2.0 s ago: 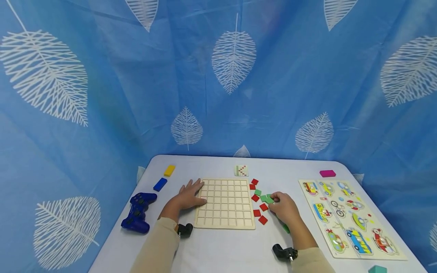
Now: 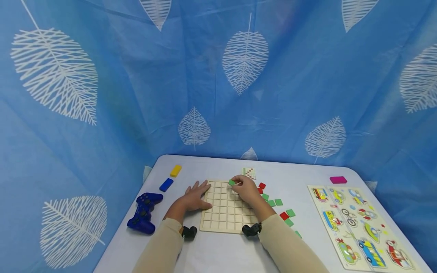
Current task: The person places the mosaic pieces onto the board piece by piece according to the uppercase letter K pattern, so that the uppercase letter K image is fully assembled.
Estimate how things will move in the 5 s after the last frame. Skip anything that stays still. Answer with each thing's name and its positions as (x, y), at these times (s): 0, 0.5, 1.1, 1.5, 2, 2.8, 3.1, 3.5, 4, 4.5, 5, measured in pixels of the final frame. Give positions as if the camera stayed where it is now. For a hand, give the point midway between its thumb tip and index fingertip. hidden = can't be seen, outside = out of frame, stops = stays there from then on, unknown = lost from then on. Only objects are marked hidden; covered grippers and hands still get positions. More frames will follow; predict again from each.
green square mosaic tile: (231, 183) (221, 180) (218, 183) stops
green square mosaic tile: (279, 202) (279, 202) (279, 202) (279, 202) (279, 202) (280, 201) (280, 201) (281, 201) (281, 200) (279, 199) (266, 193)
right hand: (232, 184) (221, 181) (220, 183) (219, 184) (219, 184) (258, 194) (275, 199) (278, 201) (283, 202) (281, 202) (267, 195)

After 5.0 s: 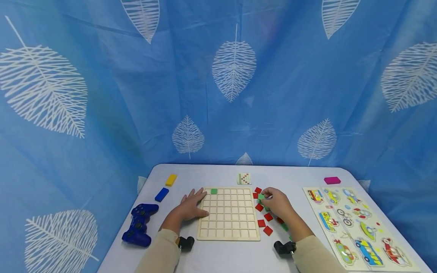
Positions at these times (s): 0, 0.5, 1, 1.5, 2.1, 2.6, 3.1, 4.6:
green square mosaic tile: (262, 197) (238, 195) (221, 196) (213, 195) stops
right hand: (263, 199) (240, 197) (222, 197) (214, 197) (215, 197) (216, 197) (226, 203) (269, 209)

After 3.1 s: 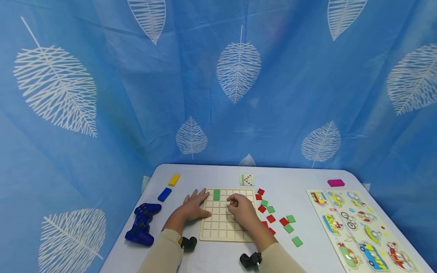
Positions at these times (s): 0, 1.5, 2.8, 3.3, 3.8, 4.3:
green square mosaic tile: (270, 209) (272, 209) (255, 202) (237, 200) (225, 200) (218, 201)
right hand: (229, 205) (272, 212) (255, 203) (237, 202) (225, 201) (218, 203)

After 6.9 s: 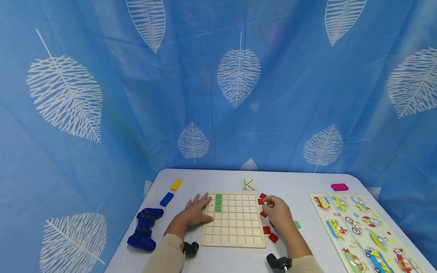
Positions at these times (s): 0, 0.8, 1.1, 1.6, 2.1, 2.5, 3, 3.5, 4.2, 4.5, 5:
green square mosaic tile: hidden (266, 207) (267, 207) (266, 207) (267, 207) (260, 205) (239, 209) (225, 213) (220, 214) stops
right hand: (264, 205) (270, 211) (272, 210) (270, 211) (270, 211) (263, 208) (242, 211) (228, 215) (223, 217) stops

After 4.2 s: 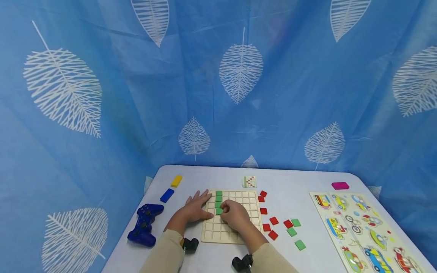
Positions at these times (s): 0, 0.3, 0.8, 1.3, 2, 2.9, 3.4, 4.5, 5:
green square mosaic tile: (300, 245) (300, 245) (300, 245) (300, 245) (300, 245) (300, 245) (301, 246) (300, 244) (287, 234)
right hand: (223, 213) (223, 212) (221, 213) (222, 212) (255, 207) (300, 238) (301, 253) (302, 249) (290, 239)

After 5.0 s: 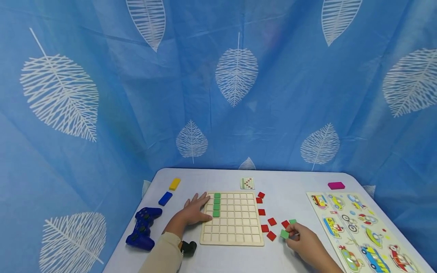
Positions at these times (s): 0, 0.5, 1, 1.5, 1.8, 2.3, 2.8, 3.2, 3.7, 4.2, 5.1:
green square mosaic tile: (285, 234) (260, 227) (236, 222) (225, 219) (219, 218) (216, 220) stops
right hand: (288, 239) (264, 231) (240, 226) (228, 223) (221, 221) (220, 223) (219, 223) (220, 223) (232, 216) (253, 211) (291, 218)

